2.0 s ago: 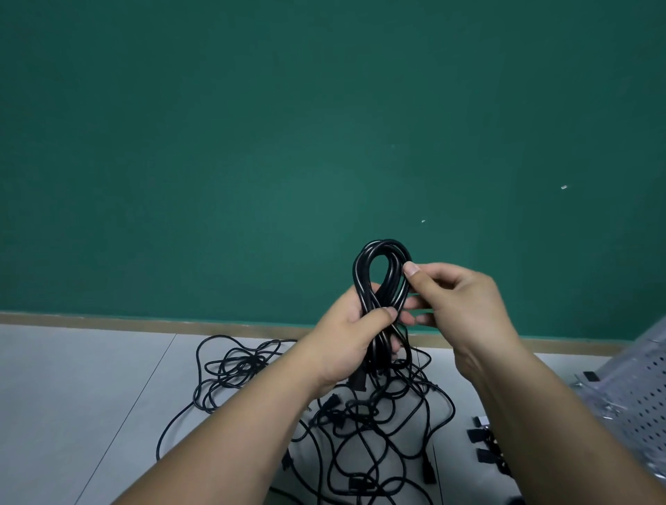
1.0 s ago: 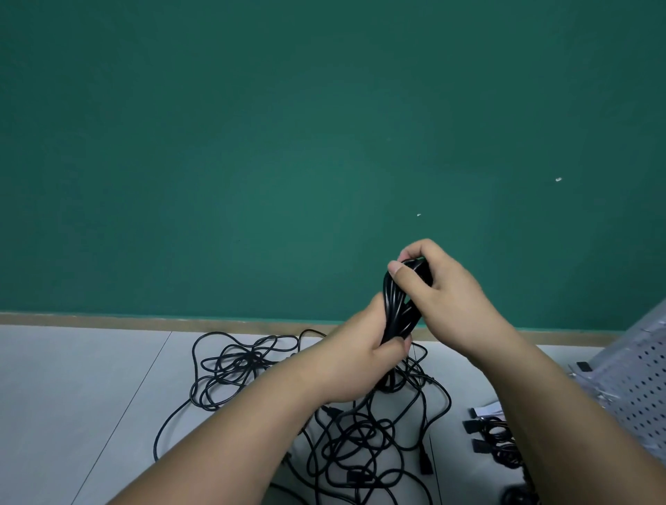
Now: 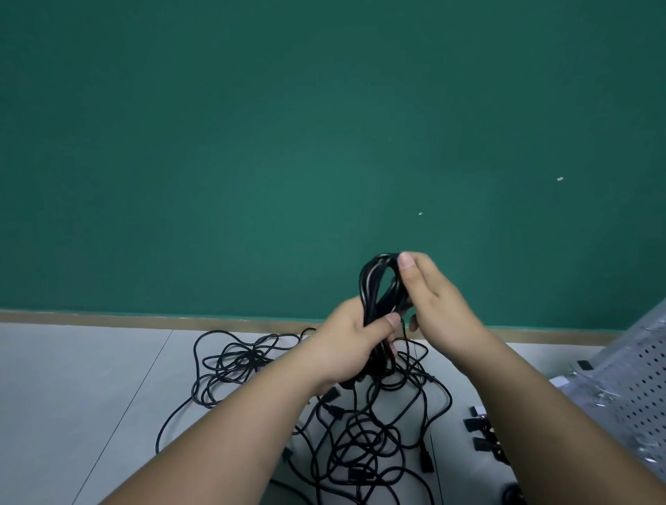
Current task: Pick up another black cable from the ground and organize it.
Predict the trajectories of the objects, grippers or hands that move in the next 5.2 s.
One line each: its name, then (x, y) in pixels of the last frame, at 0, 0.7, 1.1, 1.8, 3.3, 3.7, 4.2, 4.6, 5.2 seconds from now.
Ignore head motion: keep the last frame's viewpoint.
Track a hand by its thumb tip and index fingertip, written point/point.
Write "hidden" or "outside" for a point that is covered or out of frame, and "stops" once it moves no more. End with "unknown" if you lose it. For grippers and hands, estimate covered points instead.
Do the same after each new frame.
black power cable: (379, 310) (266, 251) (372, 304) (364, 300) (326, 270) (321, 268) (343, 273) (308, 267) (322, 277)
left hand: (393, 315)/(390, 327) (283, 236)/(279, 237) (374, 275)/(383, 296) (384, 317)/(375, 309) (342, 281)/(336, 281) (334, 277)/(335, 276) (358, 284)/(357, 284) (327, 266)/(327, 269) (350, 270)/(344, 273)
right hand: (404, 254)/(388, 269) (388, 348)/(392, 363) (389, 280)/(387, 277) (408, 265)/(414, 268) (403, 310)/(396, 297) (418, 318)/(412, 299) (369, 316)/(362, 286) (375, 288)/(363, 278) (355, 302)/(350, 288)

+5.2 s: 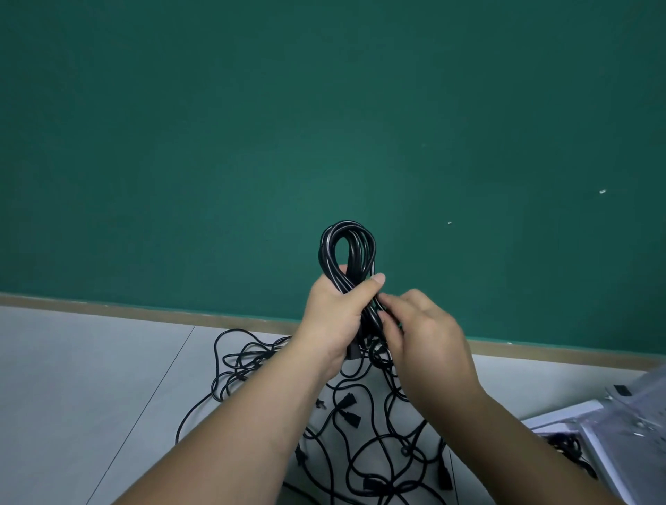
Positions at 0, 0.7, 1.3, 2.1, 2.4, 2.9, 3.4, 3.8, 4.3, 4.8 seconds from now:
black power cable: (351, 283) (328, 272) (326, 271) (313, 267) (339, 277) (342, 277) (358, 288) (392, 306) (410, 333) (397, 313)
left hand: (380, 278)/(374, 281) (350, 262)/(344, 261) (344, 263)/(337, 260) (331, 265)/(326, 264) (358, 276)/(354, 273) (360, 277)/(358, 276) (380, 284)/(373, 280) (418, 295)/(408, 313) (436, 355)/(424, 345) (417, 318)/(418, 308)
right hand: (384, 311)/(378, 296) (400, 311)/(417, 323) (393, 351)/(394, 340) (417, 297)/(423, 272) (432, 282)/(445, 281) (423, 332)/(428, 318) (422, 315)/(415, 310) (439, 279)/(449, 274) (418, 285)/(438, 265) (440, 268)/(437, 264)

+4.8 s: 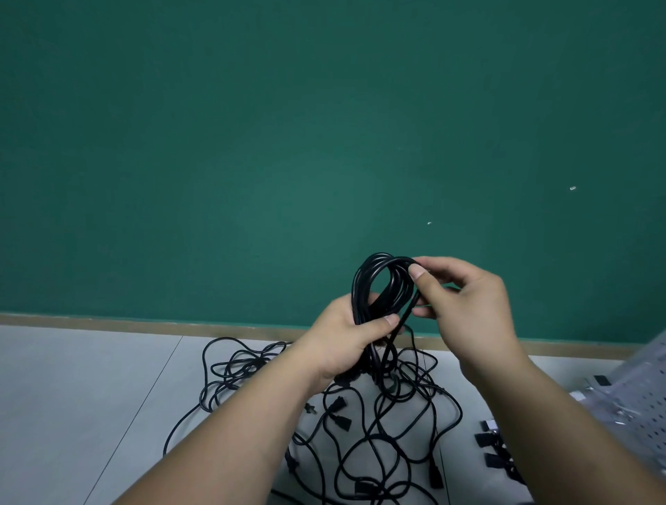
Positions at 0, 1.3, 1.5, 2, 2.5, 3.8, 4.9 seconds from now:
black power cable: (375, 314) (324, 282) (281, 267) (341, 307) (382, 338) (389, 334) (301, 281)
left hand: (395, 319)/(396, 308) (355, 276)/(349, 277) (306, 252)/(303, 258) (377, 301)/(364, 314) (411, 358)/(405, 349) (416, 350)/(413, 340) (331, 273)/(327, 273)
right hand: (415, 268)/(412, 265) (370, 312)/(352, 364) (370, 353)/(381, 375) (389, 278)/(393, 285) (379, 295)/(397, 282) (380, 293)/(374, 280) (395, 303)/(392, 306)

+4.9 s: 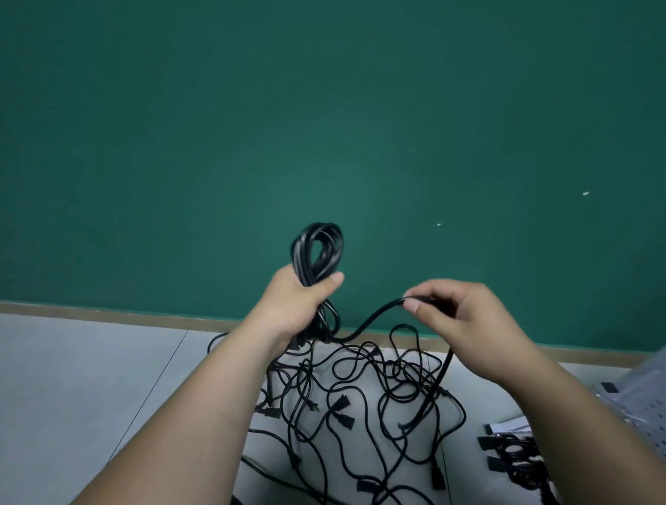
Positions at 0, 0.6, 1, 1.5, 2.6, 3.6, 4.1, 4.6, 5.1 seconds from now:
black power cable: (313, 279) (391, 335) (381, 304) (379, 305) (291, 265) (374, 340) (426, 389) (364, 324) (364, 332)
left hand: (343, 272)/(338, 271) (428, 343)/(427, 332) (411, 313)/(406, 313) (406, 311)/(401, 319) (315, 250)/(310, 265) (405, 365)/(405, 341) (398, 410)/(406, 390) (378, 338)/(361, 314) (354, 349)/(343, 321)
right hand: (407, 303)/(404, 305) (395, 301)/(403, 281) (426, 288)/(423, 294) (423, 276)/(418, 276) (401, 322)/(401, 330) (408, 310)/(405, 298) (424, 335)/(415, 330) (381, 333)/(381, 355) (381, 365)/(380, 370)

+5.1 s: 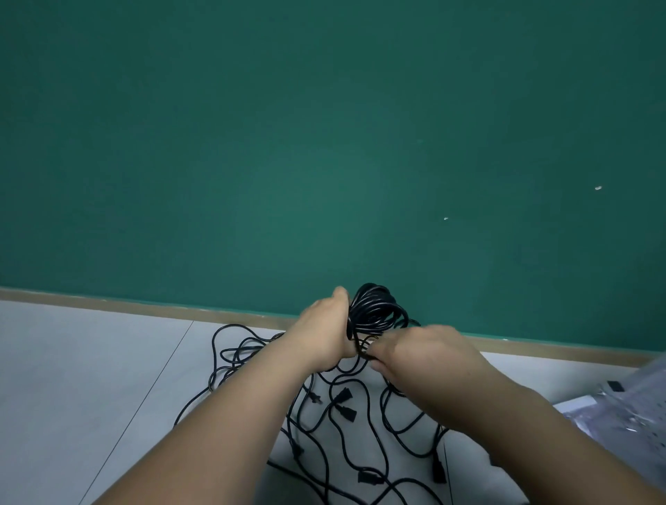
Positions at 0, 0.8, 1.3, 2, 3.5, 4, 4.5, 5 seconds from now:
black power cable: (368, 325) (390, 330) (359, 290) (389, 323) (387, 310) (395, 312) (389, 307) (394, 308)
left hand: (357, 342)/(347, 314) (417, 345)/(391, 312) (388, 295)/(369, 285) (417, 335)/(401, 300) (411, 321)/(400, 295) (423, 323)/(406, 295) (414, 316)/(394, 290) (412, 314)/(392, 290)
right hand: (385, 358)/(384, 363) (415, 327)/(410, 332) (408, 312)/(394, 291) (428, 316)/(429, 330) (429, 282)/(409, 278) (418, 284)/(405, 285) (421, 285)/(406, 275) (436, 276)/(417, 266)

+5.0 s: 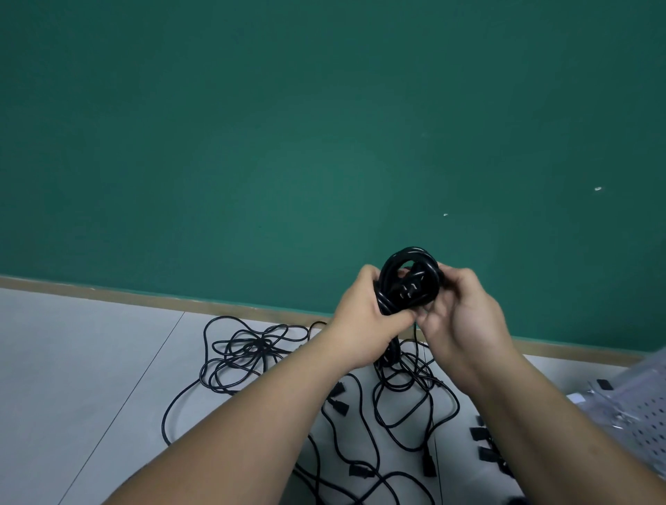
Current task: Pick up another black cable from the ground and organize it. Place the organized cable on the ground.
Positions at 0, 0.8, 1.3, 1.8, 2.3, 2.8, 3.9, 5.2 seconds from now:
black power cable: (393, 303) (383, 298) (389, 303) (358, 279) (385, 301) (372, 295) (415, 323) (478, 501)
left hand: (411, 310)/(392, 285) (399, 295)/(382, 288) (396, 311)/(384, 295) (376, 293)/(365, 273) (396, 313)/(391, 289) (400, 310)/(394, 291) (435, 344)/(428, 325) outside
right hand: (437, 272)/(417, 261) (397, 283)/(408, 258) (403, 286)/(418, 269) (390, 328)/(390, 321) (413, 282)/(421, 314) (410, 304)/(417, 336) (433, 271)/(425, 269) (506, 487)/outside

